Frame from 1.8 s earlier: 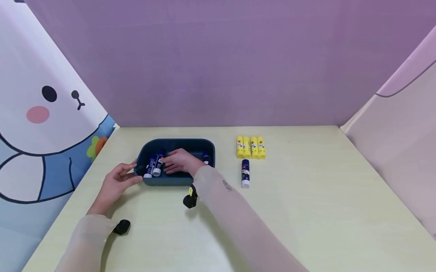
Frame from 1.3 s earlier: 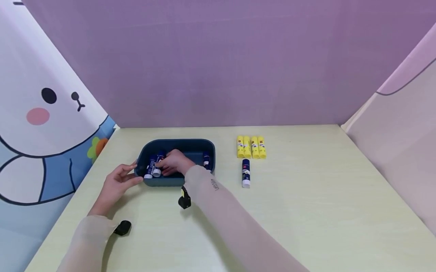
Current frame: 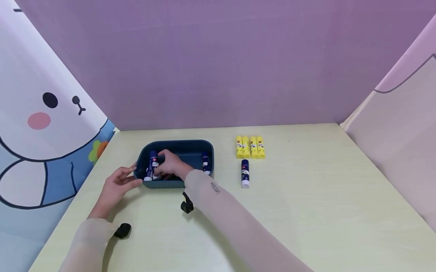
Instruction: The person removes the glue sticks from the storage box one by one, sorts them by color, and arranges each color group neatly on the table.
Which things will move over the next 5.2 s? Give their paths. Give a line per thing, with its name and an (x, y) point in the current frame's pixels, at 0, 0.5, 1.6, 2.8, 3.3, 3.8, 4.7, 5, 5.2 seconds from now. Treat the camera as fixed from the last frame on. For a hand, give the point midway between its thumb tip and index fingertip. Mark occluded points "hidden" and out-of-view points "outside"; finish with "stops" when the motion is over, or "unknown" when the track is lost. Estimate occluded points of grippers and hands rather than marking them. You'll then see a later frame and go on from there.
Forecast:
blue glue stick with white base: (155, 164) (151, 163) (157, 151) (182, 148) (195, 150) (212, 153) (235, 158) (241, 160) (245, 163)
right hand: (154, 165) (152, 168) (157, 153) (183, 148) (197, 150) (212, 153) (236, 160) (243, 162) (247, 165)

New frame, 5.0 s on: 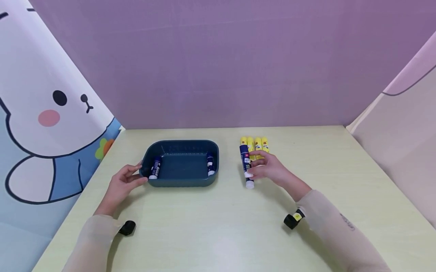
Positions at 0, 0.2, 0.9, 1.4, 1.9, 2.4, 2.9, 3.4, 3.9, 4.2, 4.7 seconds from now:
blue glue stick with white base: (246, 161) (250, 164) (259, 170) (260, 175) (258, 174) stops
right hand: (247, 163) (252, 165) (261, 169) (262, 170) (258, 171) (257, 171) (258, 171) (251, 165) (236, 160) (227, 159) (209, 158)

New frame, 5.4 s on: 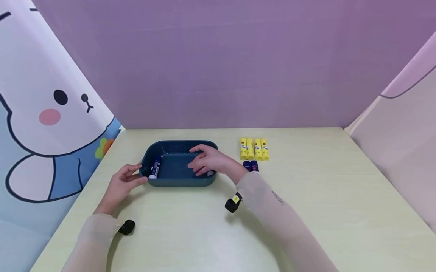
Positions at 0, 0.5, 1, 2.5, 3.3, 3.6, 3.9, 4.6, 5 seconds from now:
blue glue stick with white base: (155, 168) (155, 168) (155, 168) (155, 166) (156, 165) (159, 164) (163, 162) (175, 158) (187, 157)
right hand: (188, 158) (174, 157) (160, 161) (153, 163) (153, 165) (157, 160) (162, 157) (175, 153) (186, 152)

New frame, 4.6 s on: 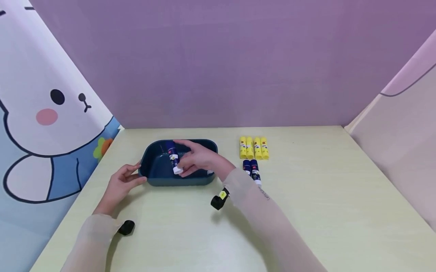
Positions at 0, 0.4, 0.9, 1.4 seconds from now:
blue glue stick with white base: (174, 158) (186, 157) (200, 156) (214, 154)
right hand: (174, 152) (186, 151) (200, 152) (214, 150)

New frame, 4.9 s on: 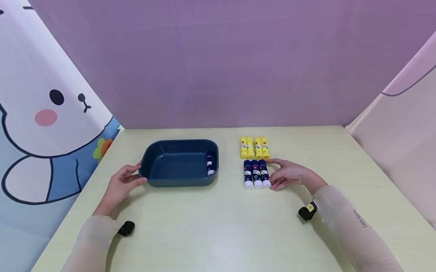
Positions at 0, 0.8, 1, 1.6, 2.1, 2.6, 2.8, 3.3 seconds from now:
right hand: (268, 171) (269, 164) (267, 162) (252, 156) (238, 152) (220, 147) (213, 145) (194, 148)

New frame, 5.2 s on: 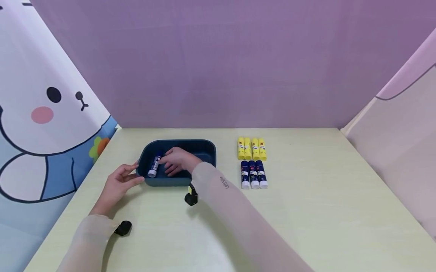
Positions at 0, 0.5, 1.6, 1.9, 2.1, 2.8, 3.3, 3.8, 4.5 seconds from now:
blue glue stick with white base: (155, 166) (154, 166) (155, 165) (155, 166) (156, 165) (156, 160) (163, 157) (176, 153) (201, 150)
right hand: (160, 159) (154, 162) (155, 162) (154, 164) (154, 164) (156, 158) (163, 155) (179, 153) (203, 150)

